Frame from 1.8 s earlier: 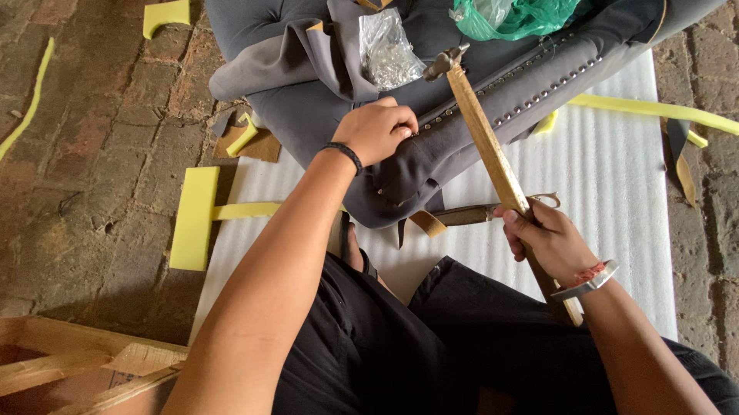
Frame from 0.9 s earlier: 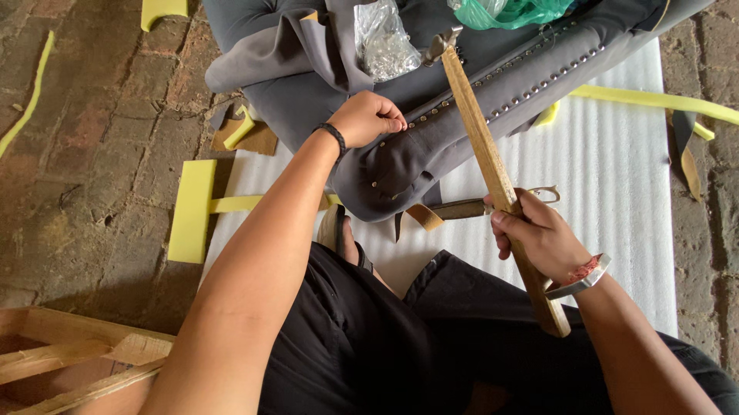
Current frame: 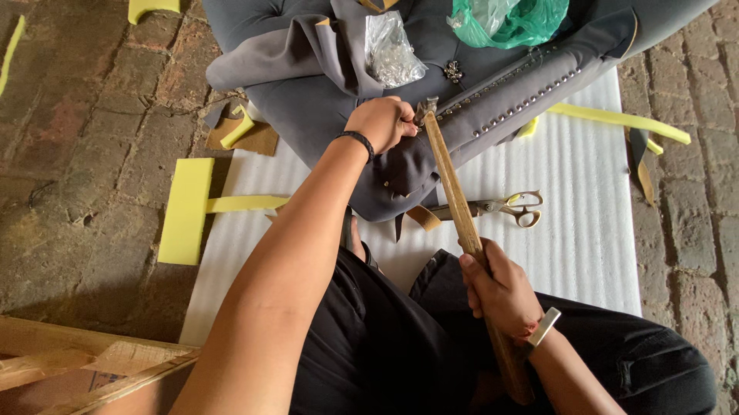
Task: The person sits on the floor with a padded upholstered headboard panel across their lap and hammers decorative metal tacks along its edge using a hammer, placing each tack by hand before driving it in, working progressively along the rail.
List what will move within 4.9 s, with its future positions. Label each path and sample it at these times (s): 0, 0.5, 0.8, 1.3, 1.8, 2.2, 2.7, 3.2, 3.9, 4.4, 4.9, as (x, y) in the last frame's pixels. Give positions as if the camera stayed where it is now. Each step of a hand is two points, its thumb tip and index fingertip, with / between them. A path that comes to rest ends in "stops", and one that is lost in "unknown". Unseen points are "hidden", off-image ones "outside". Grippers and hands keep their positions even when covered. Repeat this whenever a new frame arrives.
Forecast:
wooden-handled hammer: (466, 231) (472, 232) (483, 222) (472, 237) (500, 215) (507, 204) (487, 234) (526, 201) (520, 186) (518, 204) (504, 222)
left hand: (414, 131)/(410, 126) (410, 133)/(412, 126) (395, 128)/(401, 122) (391, 128)/(397, 124) (388, 130)/(395, 124) (389, 129)/(394, 124) (386, 128)/(393, 125) (406, 102)/(408, 97) (450, 148)/(453, 147) (487, 241)/(492, 231) (453, 240)/(457, 237)
right hand: (466, 257)/(465, 266) (467, 252)/(467, 262) (479, 253)/(473, 252) (465, 254)/(472, 270) (490, 246)/(475, 240) (498, 236)/(481, 235) (486, 239)/(467, 253) (505, 217)/(497, 215) (490, 214)/(482, 216) (485, 237)/(482, 243) (477, 253)/(469, 258)

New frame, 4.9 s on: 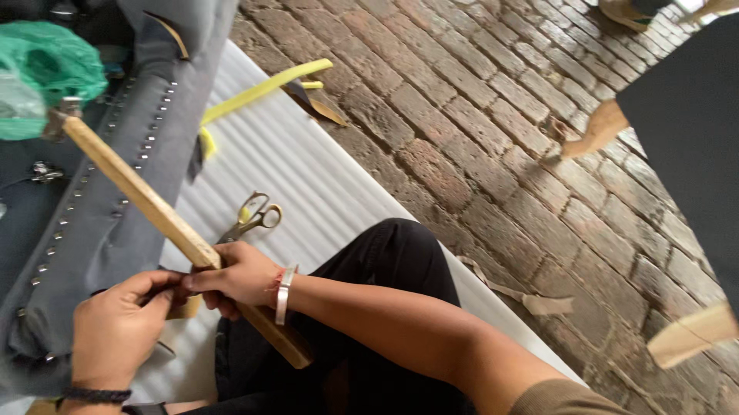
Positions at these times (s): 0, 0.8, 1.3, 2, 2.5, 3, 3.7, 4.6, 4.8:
wooden-handled hammer: (185, 236) (187, 250) (186, 259) (194, 278) (183, 287) (179, 278) (188, 275) (185, 279) (179, 267)
left hand: (172, 285)/(179, 277) (33, 267)/(30, 262) (39, 260)/(36, 256) (44, 254)/(39, 252) (52, 255)/(34, 242) (45, 243)/(44, 242) (41, 252)/(45, 246) (11, 259)/(41, 243) (3, 268)/(28, 247)
right hand: (184, 281)/(194, 287) (189, 280)/(190, 276) (192, 290)/(189, 279) (191, 302)/(192, 285) (185, 296)/(195, 299) (181, 287)/(187, 295) stops

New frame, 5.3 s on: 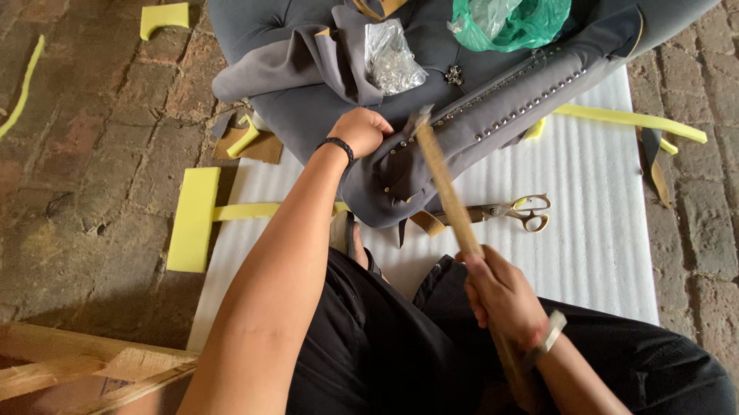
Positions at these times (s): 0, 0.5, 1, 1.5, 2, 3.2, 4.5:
wooden-handled hammer: (471, 248) (467, 241) (459, 244) (454, 241) (458, 239) (472, 257) (471, 254)
left hand: (373, 135)/(390, 132) (374, 135)/(391, 131) (374, 134)/(386, 128) (381, 168)/(369, 165) (386, 163)/(363, 135) (395, 168)/(388, 166) (376, 175)/(358, 160)
right hand: (468, 258)/(458, 268) (468, 256)/(458, 262) (456, 256)/(454, 269) (448, 255)/(440, 266) (439, 265)/(446, 261) (452, 267)/(484, 246) (388, 181)/(384, 165)

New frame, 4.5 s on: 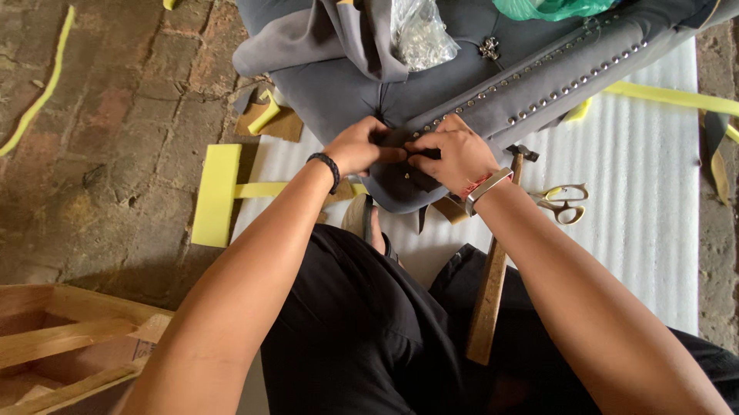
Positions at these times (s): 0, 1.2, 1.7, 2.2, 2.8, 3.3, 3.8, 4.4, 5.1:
wooden-handled hammer: (498, 248) (498, 248) (498, 248) (498, 248) (498, 248) (498, 248) (498, 248) (500, 251) (476, 262)
silver dome-headed tack: hidden hidden (471, 83) (426, 140) (427, 140) (421, 141) stops
left hand: (403, 157)/(385, 140) (406, 158)/(397, 145) (411, 155)/(415, 144) (410, 153)/(406, 141) (412, 151)/(409, 140) (420, 150)/(412, 135) (411, 151)/(411, 136) (413, 146)/(408, 141) (410, 142)/(408, 133)
right hand: (415, 164)/(412, 146) (499, 55)/(502, 52) (475, 74)/(477, 75) (427, 136)/(431, 134) (429, 135)/(432, 134) (426, 138)/(428, 136) (417, 135)/(426, 130) (491, 245)/(497, 246) (471, 286)/(476, 277)

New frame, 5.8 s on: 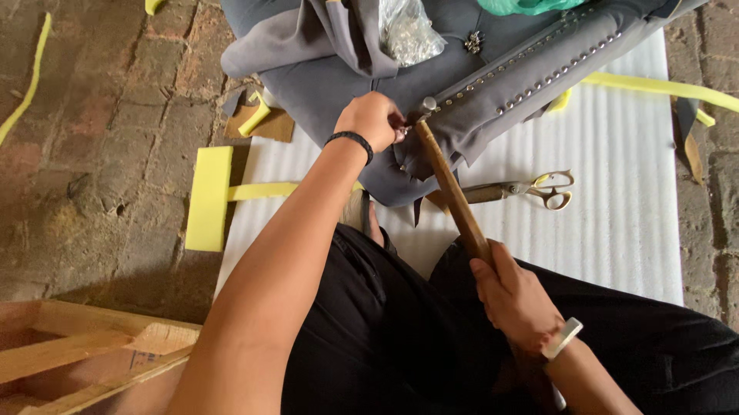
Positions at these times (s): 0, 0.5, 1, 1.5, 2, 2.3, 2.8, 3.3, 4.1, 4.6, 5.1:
wooden-handled hammer: (476, 242) (483, 243) (470, 242) (494, 245) (493, 232) (496, 230) (518, 194) (497, 232) (553, 163) (533, 193) (532, 194)
left hand: (398, 135)/(400, 127) (397, 136)/(401, 127) (394, 136)/(400, 126) (398, 144)/(390, 120) (398, 148)/(389, 122) (397, 148)/(390, 122) (400, 148)/(394, 122) (396, 149)/(391, 124) (400, 150)/(393, 124) (402, 149)/(395, 122) (404, 155)/(393, 124)
right hand: (472, 263)/(478, 262) (478, 262)/(483, 261) (469, 267)/(473, 265) (477, 288)/(491, 269) (478, 248)/(489, 244) (486, 248)/(502, 235) (503, 222)/(524, 213) (482, 248)/(498, 238) (543, 184)/(555, 187) (517, 218)/(538, 202) (530, 219)/(546, 204)

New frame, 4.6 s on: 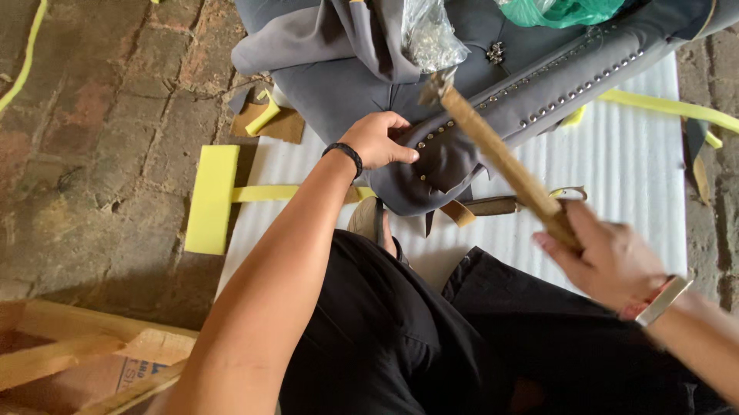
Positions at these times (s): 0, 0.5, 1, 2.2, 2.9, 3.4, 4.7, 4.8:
wooden-handled hammer: (548, 211) (545, 211) (577, 217) (545, 247) stops
large brass-handled scissors: (515, 204) (515, 204) (515, 204) (521, 204) (526, 190) (521, 182) (511, 200) (538, 194)
silver dome-headed tack: (421, 144) (421, 144) (421, 144) (421, 144) (421, 144) (420, 145) (256, 62) (245, 57)
left hand: (414, 158)/(406, 129) (416, 165)/(404, 132) (410, 159)/(414, 146) (412, 160)/(414, 122) (422, 164)/(425, 123) (414, 163)/(417, 123) (353, 72)/(357, 65) (306, 71)/(285, 50)
right hand: (532, 236)/(553, 221) (543, 237)/(559, 222) (578, 220)/(576, 213) (554, 252)/(580, 263) (551, 227)/(582, 231) (542, 214)/(573, 222) (534, 235)/(548, 231) (560, 222)/(569, 214)

